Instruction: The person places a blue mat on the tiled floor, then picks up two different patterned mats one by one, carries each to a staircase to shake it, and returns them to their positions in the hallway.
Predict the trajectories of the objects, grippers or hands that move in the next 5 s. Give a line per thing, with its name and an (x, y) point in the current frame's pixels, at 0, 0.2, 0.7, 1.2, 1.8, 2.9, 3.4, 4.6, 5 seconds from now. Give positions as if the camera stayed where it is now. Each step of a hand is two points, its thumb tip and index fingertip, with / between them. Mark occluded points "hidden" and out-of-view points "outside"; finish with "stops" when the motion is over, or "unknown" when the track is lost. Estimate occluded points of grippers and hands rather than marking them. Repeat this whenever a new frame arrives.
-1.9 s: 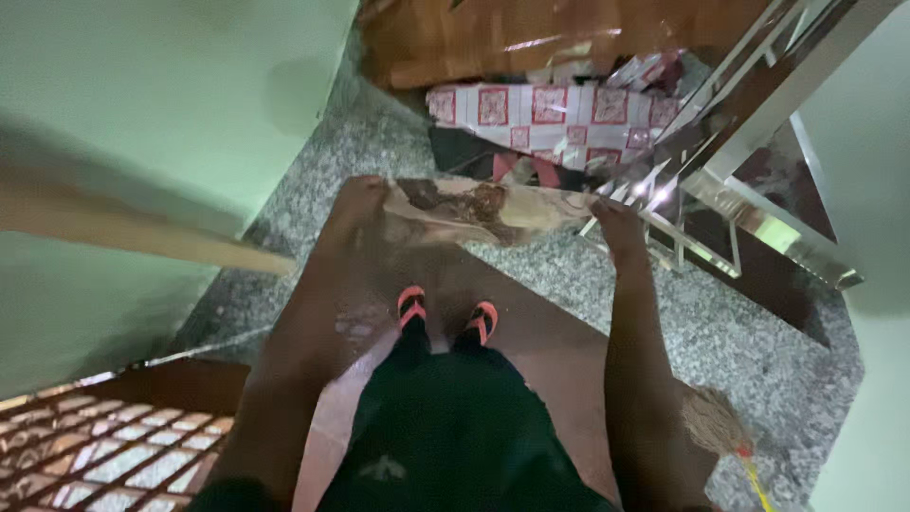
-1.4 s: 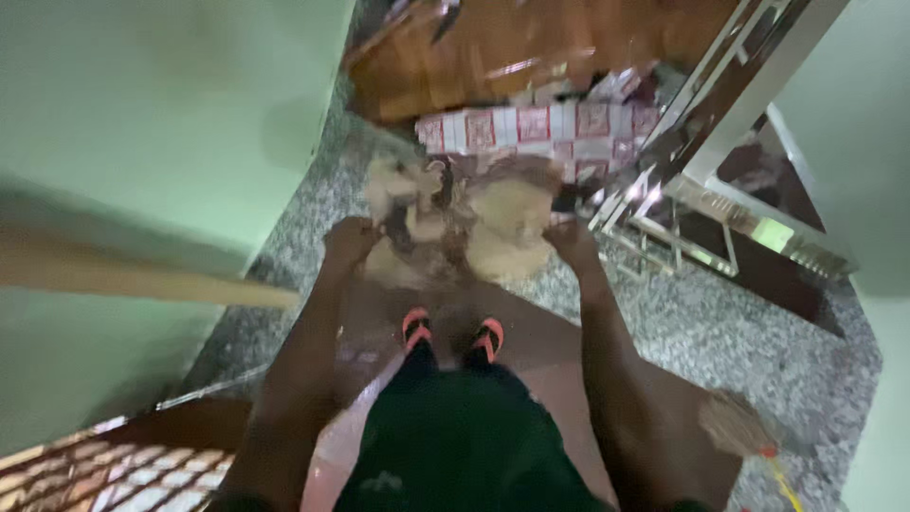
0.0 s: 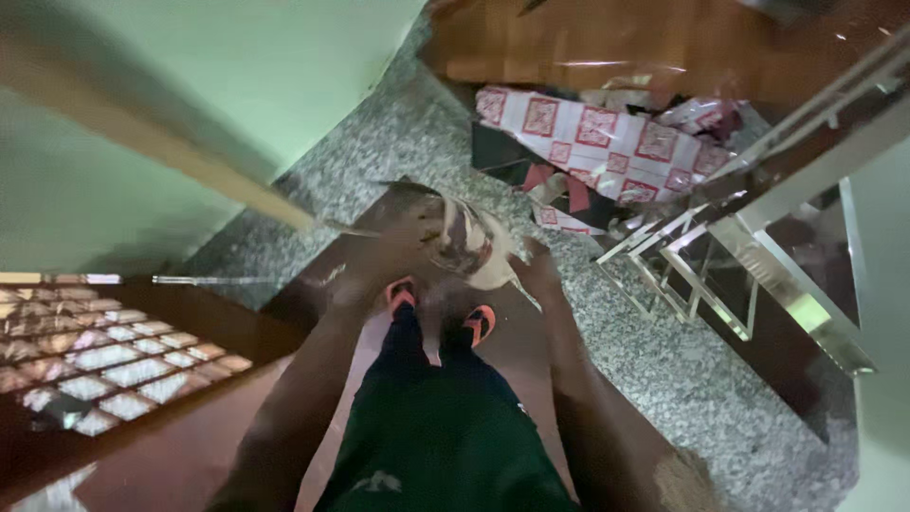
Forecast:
beige and brown marble-patterned mat: (466, 242) (427, 288) (357, 394) outside outside outside outside outside outside
left hand: (439, 243)/(441, 232) (432, 288)/(432, 270) (349, 390)/(339, 386) outside outside outside outside outside outside
right hand: (509, 256)/(527, 235) (456, 255)/(455, 222) (369, 367)/(366, 357) outside outside outside outside outside outside

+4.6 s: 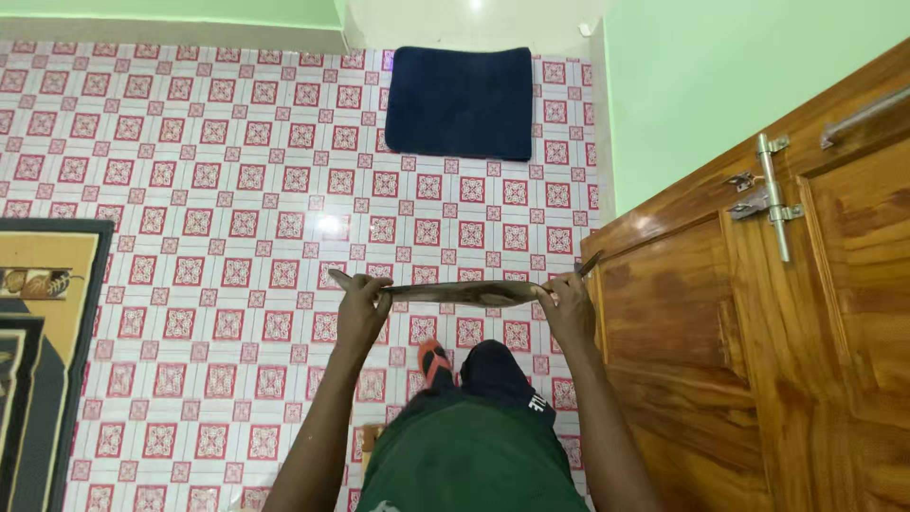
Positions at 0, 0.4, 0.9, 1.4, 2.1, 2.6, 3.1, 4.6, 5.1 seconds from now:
beige and brown marble-patterned mat: (466, 293) (465, 243) (460, 130) (464, 64) outside outside outside outside outside
left hand: (388, 303)/(388, 293) (398, 170)/(398, 166) (404, 15)/(402, 12) outside outside outside outside outside outside
right hand: (535, 299)/(547, 298) (523, 179)/(533, 180) (516, 23)/(524, 26) outside outside outside outside outside outside

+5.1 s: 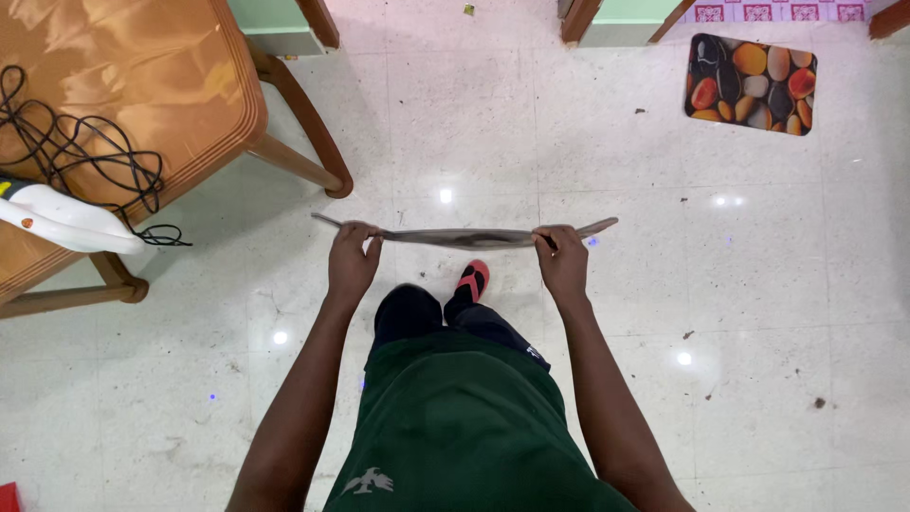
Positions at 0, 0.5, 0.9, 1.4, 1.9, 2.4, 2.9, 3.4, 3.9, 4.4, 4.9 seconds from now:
beige and brown marble-patterned mat: (461, 239) (467, 166) (462, 140) (454, 91) stops
left hand: (379, 243)/(379, 236) (390, 98)/(390, 93) (391, 17)/(390, 13) (413, 17)/(407, 1) (407, 99)/(398, 101) (484, 42)/(475, 42) (592, 95)/(584, 95) (672, 86)/(661, 86) (768, 55)/(757, 56) (736, 104)/(724, 105) (674, 116)/(652, 113)
right hand: (533, 239)/(537, 233) (534, 91)/(537, 88) (518, 10)/(520, 9) outside (512, 92)/(518, 101) (560, 69)/(559, 75) (686, 213)/(679, 222) (742, 162)/(730, 171) (836, 129)/(821, 136) (799, 147)/(788, 153) (763, 140)/(781, 135)

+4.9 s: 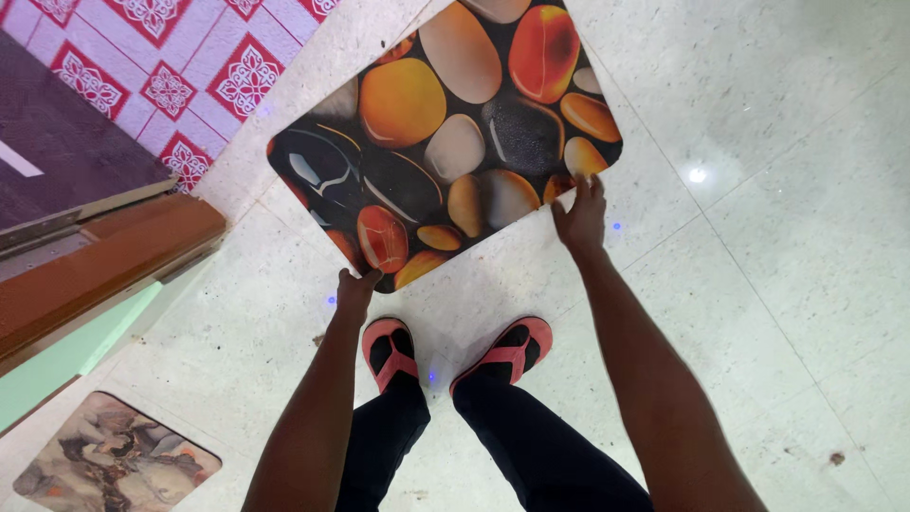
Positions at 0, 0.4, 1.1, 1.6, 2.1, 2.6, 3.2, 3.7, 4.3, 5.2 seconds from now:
orange and black pebble-patterned mat: (445, 139) (429, 145) outside outside outside outside outside outside outside outside
left hand: (384, 273)/(356, 270) (394, 267)/(384, 257) outside/(502, 485) outside outside outside outside outside outside outside
right hand: (552, 204)/(579, 174) (558, 183)/(561, 179) outside outside outside outside outside outside outside outside

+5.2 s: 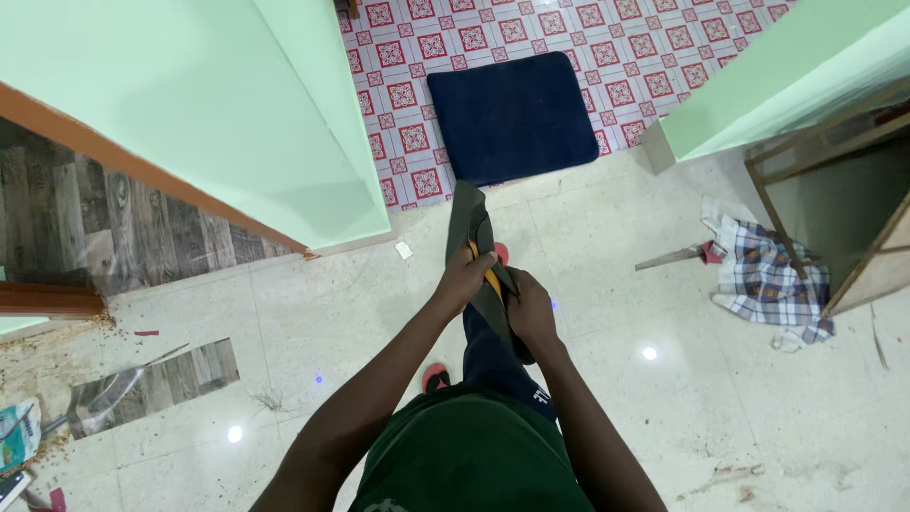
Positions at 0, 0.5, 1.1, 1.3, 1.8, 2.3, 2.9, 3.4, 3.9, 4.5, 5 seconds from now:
orange and black pebble-patterned mat: (483, 267) (490, 92) outside outside outside outside outside outside outside outside outside
left hand: (493, 253)/(492, 247) (501, 70)/(490, 72) outside outside outside outside outside outside outside outside outside
right hand: (511, 290)/(505, 267) (500, 104)/(491, 96) outside outside outside outside outside outside outside outside outside

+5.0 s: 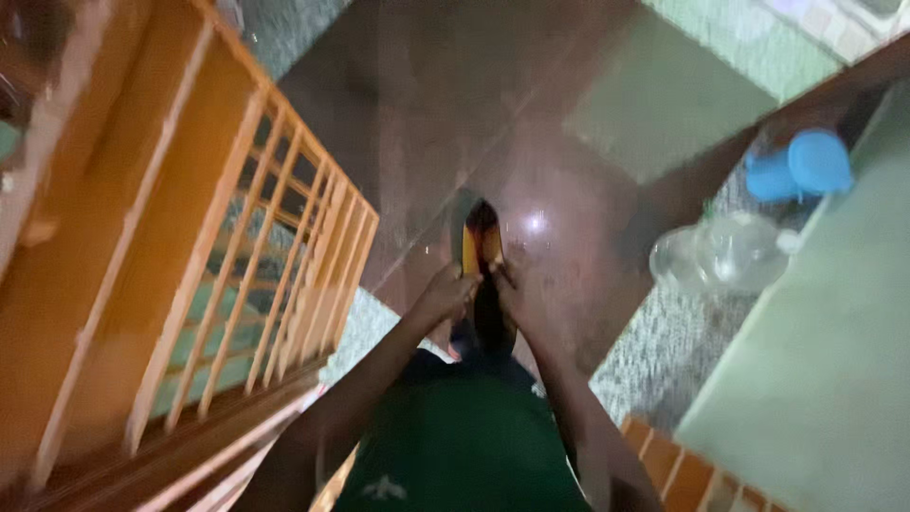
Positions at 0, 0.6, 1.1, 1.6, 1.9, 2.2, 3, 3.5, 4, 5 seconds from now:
orange and black pebble-patterned mat: (483, 267) (460, 90) outside outside outside outside outside outside outside outside
left hand: (475, 275)/(473, 280) (448, 96)/(454, 97) (366, 18)/(370, 23) (265, 0)/(275, 7) outside outside outside outside outside outside
right hand: (497, 269)/(503, 256) (465, 69)/(463, 69) outside outside outside outside outside outside outside outside

